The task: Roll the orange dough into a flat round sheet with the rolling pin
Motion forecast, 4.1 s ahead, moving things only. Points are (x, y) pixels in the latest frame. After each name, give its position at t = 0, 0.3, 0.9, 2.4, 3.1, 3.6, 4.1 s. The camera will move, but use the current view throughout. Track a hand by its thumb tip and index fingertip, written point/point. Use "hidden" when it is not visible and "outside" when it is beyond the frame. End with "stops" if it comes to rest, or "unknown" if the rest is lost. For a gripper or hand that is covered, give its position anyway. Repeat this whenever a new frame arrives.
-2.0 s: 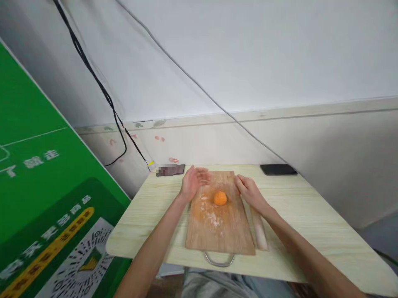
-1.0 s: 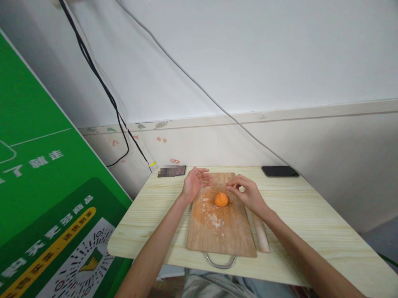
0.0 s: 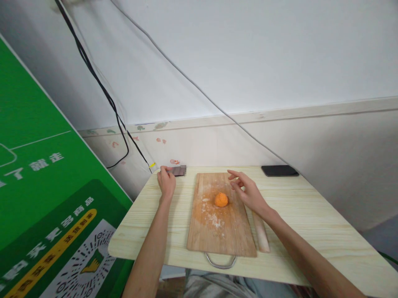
left hand: (169, 174)/(171, 169) (161, 177)/(164, 173) (163, 177)/(163, 173) (198, 176)/(201, 175) (190, 172)/(191, 167) stops
right hand: (232, 181)/(227, 172) (232, 182)/(227, 173) (232, 182)/(227, 173) (220, 181)/(216, 173) (192, 202)/(195, 188) stops

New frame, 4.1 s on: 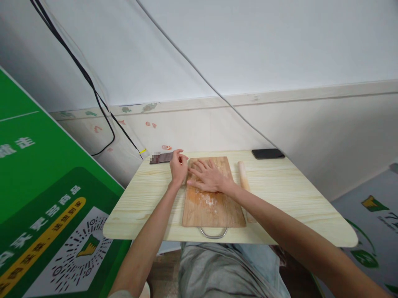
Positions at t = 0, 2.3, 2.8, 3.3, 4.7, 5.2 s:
right hand: (187, 182)/(187, 169) (187, 170)/(186, 154) (229, 142)/(213, 138) (219, 177)/(215, 174) (216, 188)/(208, 172) (223, 178)/(220, 165)

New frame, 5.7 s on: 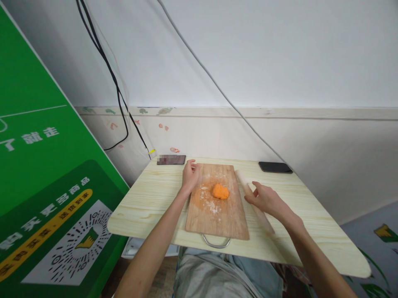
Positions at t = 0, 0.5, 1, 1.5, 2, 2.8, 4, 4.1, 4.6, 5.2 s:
wooden rolling pin: (255, 203) (219, 183) (220, 187) (223, 184) (222, 187) (224, 193) (224, 184) (224, 185) (224, 186) (223, 188)
left hand: (198, 164)/(196, 161) (200, 161)/(201, 158) (210, 172)/(206, 176) (206, 170)/(206, 167) (208, 174)/(209, 168) (208, 180)/(209, 175) (206, 170)/(207, 167) (206, 170)/(207, 167) (206, 173)/(207, 168) (205, 175)/(208, 169)
right hand: (247, 194)/(248, 191) (226, 187)/(223, 185) (231, 178)/(226, 172) (227, 175)/(224, 167) (228, 178)/(225, 170) (228, 185)/(225, 174) (226, 172)/(225, 166) (226, 173)/(225, 167) (226, 177)/(226, 169) (226, 183)/(225, 173)

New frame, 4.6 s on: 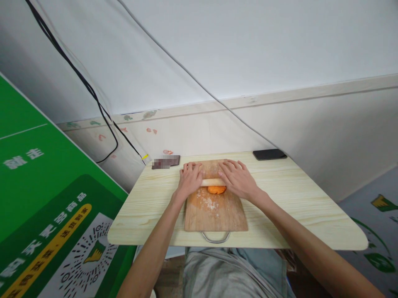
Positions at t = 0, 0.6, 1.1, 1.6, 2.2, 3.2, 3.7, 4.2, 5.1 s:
wooden rolling pin: (213, 182) (212, 184) (213, 188) (214, 191) (214, 185) (213, 180) stops
left hand: (200, 170)/(201, 165) (200, 173)/(202, 166) (201, 176)/(202, 169) (202, 179)/(203, 171) (201, 174)/(203, 168) (199, 170)/(200, 165) (199, 166)/(200, 161) stops
right hand: (220, 172)/(219, 164) (220, 178)/(219, 168) (223, 184)/(220, 173) (224, 189)/(221, 178) (222, 180)/(219, 171) (220, 172)/(218, 165) (219, 167)/(216, 162) (220, 167)/(219, 158) (220, 169)/(221, 158)

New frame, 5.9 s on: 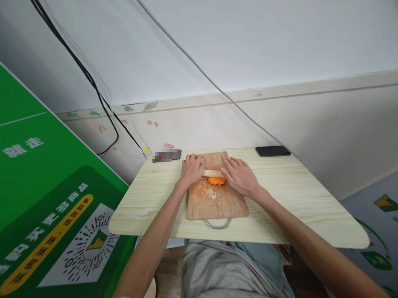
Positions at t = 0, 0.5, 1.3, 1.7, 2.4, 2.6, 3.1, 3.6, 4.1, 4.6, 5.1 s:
wooden rolling pin: (213, 173) (213, 175) (213, 174) (214, 172) (215, 171) (215, 172) (214, 174) (213, 178) stops
left hand: (200, 163)/(203, 157) (200, 164)/(203, 160) (200, 164)/(203, 159) (201, 161)/(203, 156) (201, 161)/(203, 154) (202, 161)/(203, 156) (202, 164)/(203, 160) (202, 169)/(204, 165) (202, 174)/(203, 165) (202, 176)/(202, 168) (201, 175)/(200, 165)
right hand: (222, 168)/(222, 156) (221, 172)/(221, 159) (222, 169)/(220, 161) (222, 165)/(220, 158) (221, 162)/(221, 154) (222, 165)/(221, 156) (221, 169)/(221, 159) (221, 177)/(221, 164) (220, 185)/(221, 169) (220, 189)/(221, 170) (220, 180)/(219, 167)

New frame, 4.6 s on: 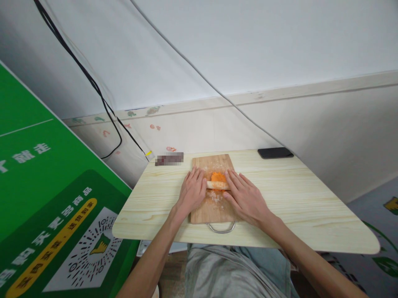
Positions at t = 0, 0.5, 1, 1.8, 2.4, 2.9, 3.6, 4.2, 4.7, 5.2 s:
wooden rolling pin: (216, 185) (216, 183) (215, 177) (215, 177) (215, 179) (215, 179) (217, 172) (216, 173) (216, 174) (216, 178)
left hand: (204, 179)/(204, 171) (203, 178)/(202, 168) (202, 170)/(200, 161) (202, 167)/(202, 160) (203, 171)/(205, 164) (204, 170)/(206, 166) (204, 162)/(205, 156) (204, 163)/(206, 159) (205, 166)/(206, 161) (205, 171)/(205, 165)
right hand: (222, 192)/(223, 173) (222, 184)/(221, 170) (220, 171)/(220, 162) (221, 170)/(221, 160) (221, 178)/(222, 165) (220, 179)/(221, 165) (220, 163)/(219, 156) (220, 166)/(220, 156) (220, 172)/(221, 160) (219, 182)/(224, 164)

